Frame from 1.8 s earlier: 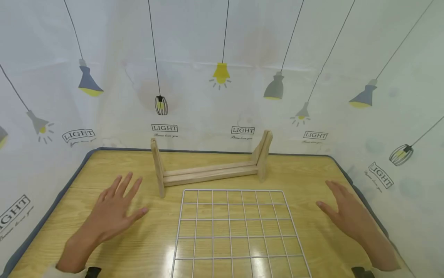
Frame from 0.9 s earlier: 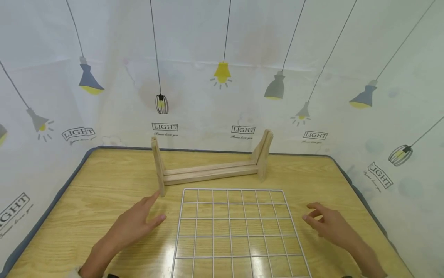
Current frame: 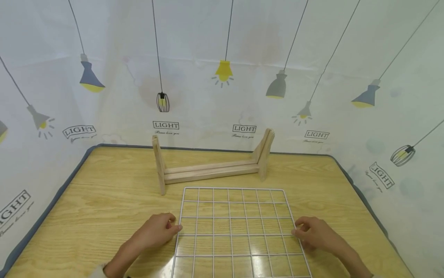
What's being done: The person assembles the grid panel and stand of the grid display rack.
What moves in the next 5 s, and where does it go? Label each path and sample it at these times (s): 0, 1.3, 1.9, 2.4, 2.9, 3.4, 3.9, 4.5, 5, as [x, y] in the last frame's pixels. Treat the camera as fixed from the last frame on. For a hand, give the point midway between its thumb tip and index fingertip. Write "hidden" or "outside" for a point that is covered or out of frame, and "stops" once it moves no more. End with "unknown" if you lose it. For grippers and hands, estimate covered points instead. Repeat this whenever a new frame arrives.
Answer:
white wire grid panel: [239, 227] [240, 213] [241, 206] [237, 191] [240, 177] [242, 168] [247, 164] [254, 163] [257, 157]
left hand: [182, 219] [185, 209] [182, 185] [175, 174] [173, 162] [172, 156] [174, 154] [181, 155] [157, 154]
right hand: [290, 225] [294, 215] [298, 190] [297, 174] [264, 171] [235, 171] [237, 163] [241, 163] [244, 158]

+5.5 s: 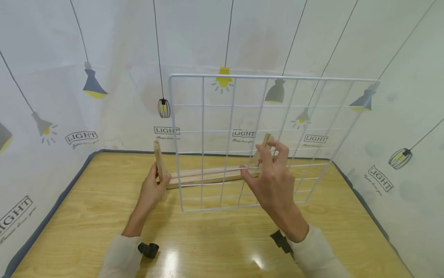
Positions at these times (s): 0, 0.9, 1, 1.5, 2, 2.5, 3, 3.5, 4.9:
white wire grid panel: [262, 153] [268, 132] [270, 129] [273, 115] [276, 106] [277, 97] [275, 95] [272, 90] [261, 84]
wooden rack stand: [212, 176] [216, 179] [217, 179] [221, 185] [226, 189] [229, 193] stops
left hand: [168, 165] [169, 171] [170, 172] [174, 175] [179, 177] [180, 180] stops
right hand: [249, 155] [251, 140] [252, 138] [253, 129] [254, 122] [253, 116] [251, 113] [250, 107] [241, 104]

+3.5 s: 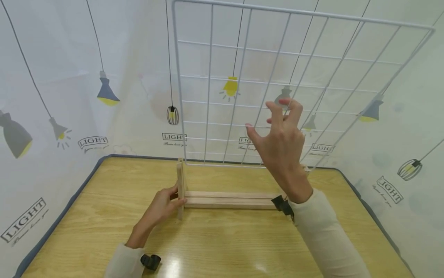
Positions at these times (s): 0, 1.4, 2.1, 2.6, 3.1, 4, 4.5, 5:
white wire grid panel: [280, 98] [268, 92] [264, 96] [264, 98] [264, 100] [263, 98] [264, 101] [266, 104]
left hand: [188, 187] [188, 187] [187, 186] [180, 135] [190, 108] [187, 109] [189, 111] [191, 113]
right hand: [257, 115] [249, 111] [246, 113] [246, 114] [246, 116] [331, 95] [332, 101] [331, 105]

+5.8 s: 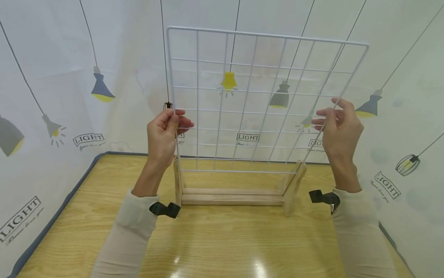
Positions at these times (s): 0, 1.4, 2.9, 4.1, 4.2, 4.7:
white wire grid panel: [259, 107] [259, 116] [256, 127] [254, 134] [254, 134] [253, 138]
left hand: [185, 115] [186, 121] [185, 131] [186, 137] stops
right hand: [325, 104] [320, 112] [315, 121] [311, 127] [310, 128] [308, 131]

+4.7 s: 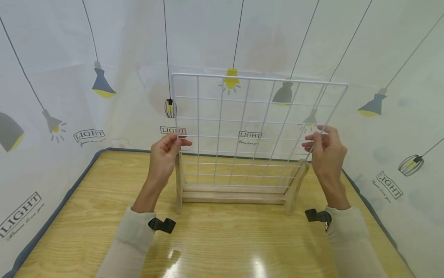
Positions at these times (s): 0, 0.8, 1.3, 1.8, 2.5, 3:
white wire grid panel: [255, 136] [254, 142] [253, 143] stops
left hand: [187, 138] [186, 144] [186, 145] [187, 148] [188, 149] [189, 151]
right hand: [312, 130] [308, 135] [307, 138] [306, 141] [305, 145] [304, 146]

